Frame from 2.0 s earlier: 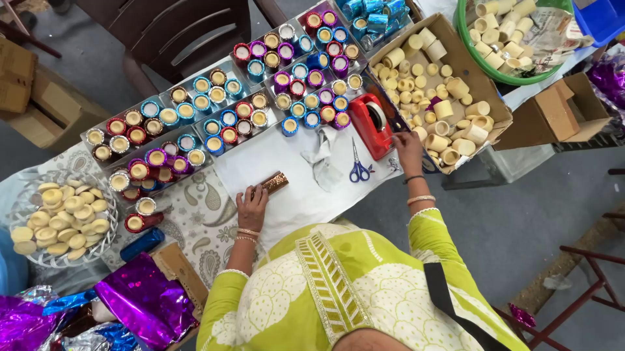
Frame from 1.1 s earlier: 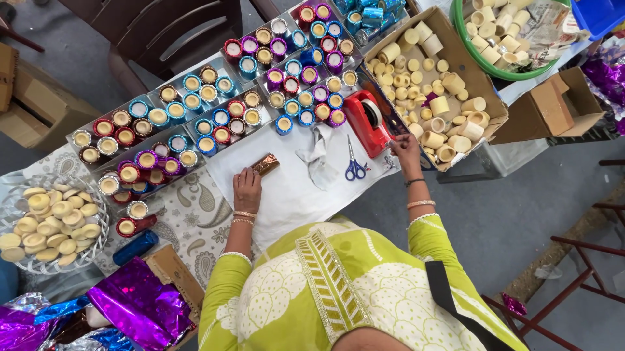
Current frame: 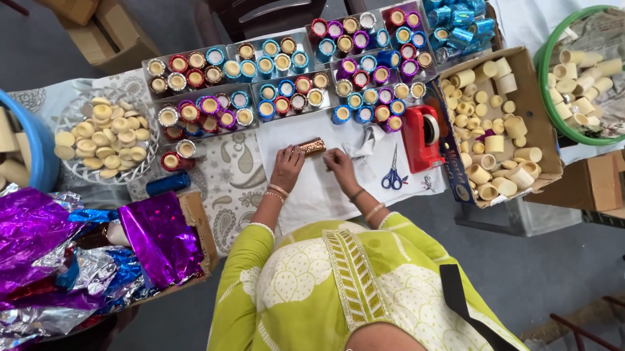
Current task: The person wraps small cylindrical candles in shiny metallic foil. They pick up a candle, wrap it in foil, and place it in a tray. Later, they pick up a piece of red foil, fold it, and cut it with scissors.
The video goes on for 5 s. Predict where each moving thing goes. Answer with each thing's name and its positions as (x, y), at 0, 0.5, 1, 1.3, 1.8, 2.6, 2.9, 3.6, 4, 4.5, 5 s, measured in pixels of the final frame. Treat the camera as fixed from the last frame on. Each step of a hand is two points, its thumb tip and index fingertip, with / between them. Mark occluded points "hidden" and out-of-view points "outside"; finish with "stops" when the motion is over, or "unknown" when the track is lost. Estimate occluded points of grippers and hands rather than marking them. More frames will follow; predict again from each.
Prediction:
left hand: (298, 162)/(301, 151) (298, 163)/(302, 151) (300, 163)/(304, 152) (299, 163)/(304, 152) (298, 163)/(301, 150) (312, 163)/(302, 143) (311, 166)/(305, 144) (302, 158)/(298, 147) (304, 163)/(307, 151) (305, 157)/(301, 141) (310, 161)/(301, 144)
right hand: (325, 156)/(324, 156) (311, 149)/(312, 148) (312, 151)/(319, 145) (326, 158)/(333, 151) (318, 155)/(329, 135) (315, 158)/(325, 140) (313, 163)/(317, 145) (311, 163)/(313, 146) (312, 161)/(314, 145) stops

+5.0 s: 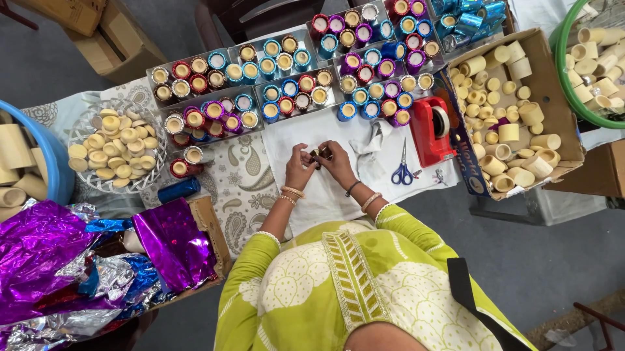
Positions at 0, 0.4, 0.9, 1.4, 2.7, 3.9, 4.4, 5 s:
left hand: (316, 163)/(307, 146) (313, 161)/(308, 146) (309, 161)/(310, 146) (310, 161)/(309, 145) (315, 165)/(308, 146) (317, 163)/(314, 150) stops

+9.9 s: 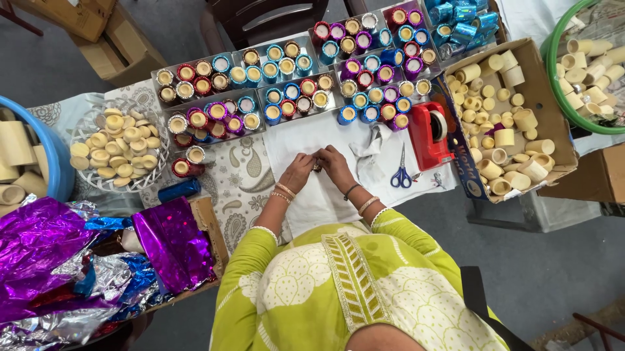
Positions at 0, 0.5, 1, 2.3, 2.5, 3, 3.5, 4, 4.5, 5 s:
left hand: (308, 168)/(315, 160) (313, 161)/(314, 160) (310, 161)/(312, 157) (310, 175)/(315, 157) (307, 177)/(315, 157) (307, 179)/(314, 160) (308, 179)/(316, 158) (306, 182)/(315, 161) stops
right hand: (318, 162)/(315, 156) (320, 163)/(317, 159) (317, 162)/(319, 157) (319, 159)/(324, 154) (346, 151)/(347, 151) (461, 161)/(461, 160) (447, 153)/(450, 153) (446, 160)/(445, 160) (435, 169)/(434, 169) (351, 168)/(350, 166)

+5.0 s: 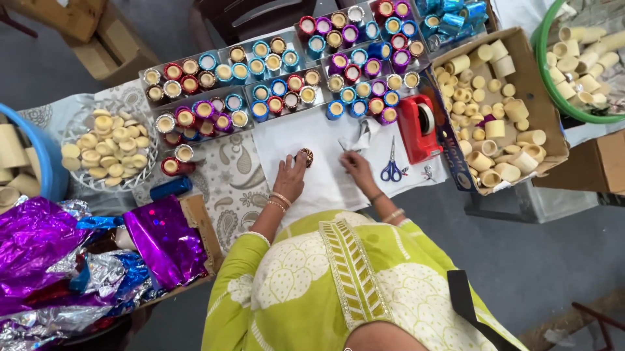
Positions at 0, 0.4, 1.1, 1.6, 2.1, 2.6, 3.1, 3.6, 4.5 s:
copper foil-wrapped candle: (305, 158) (308, 159) (309, 158) (309, 158) (309, 157) (314, 152) (316, 151) (310, 153) (309, 152)
left hand: (295, 179)/(303, 155) (297, 179)/(306, 155) (300, 174)/(306, 152) (299, 178)/(305, 154) (300, 173)/(304, 150) (314, 156)/(308, 140) (313, 159)/(309, 143) (308, 157)/(307, 144) (306, 155)/(303, 143)
right hand: (342, 160)/(341, 158) (305, 151)/(307, 151) (307, 153)/(309, 143) (312, 155)/(323, 143) (319, 153)/(324, 148) (331, 160)/(331, 155) (313, 162)/(315, 140) (313, 162)/(315, 143) (313, 155)/(314, 145)

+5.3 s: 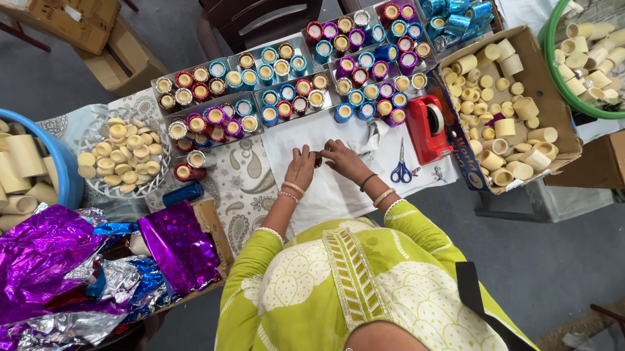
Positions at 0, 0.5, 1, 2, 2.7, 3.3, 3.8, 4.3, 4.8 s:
left hand: (310, 162)/(312, 157) (317, 170)/(314, 156) (317, 161)/(317, 154) (315, 177)/(321, 162) (318, 170)/(323, 162) (320, 168)/(324, 164) (318, 167)/(324, 163) stops
right hand: (328, 164)/(317, 157) (324, 164)/(321, 159) (319, 164)/(320, 160) (319, 161)/(318, 159) (332, 151)/(329, 144) (329, 164)/(326, 160) (329, 166)/(325, 161) (330, 160)/(319, 153) (333, 156)/(326, 153)

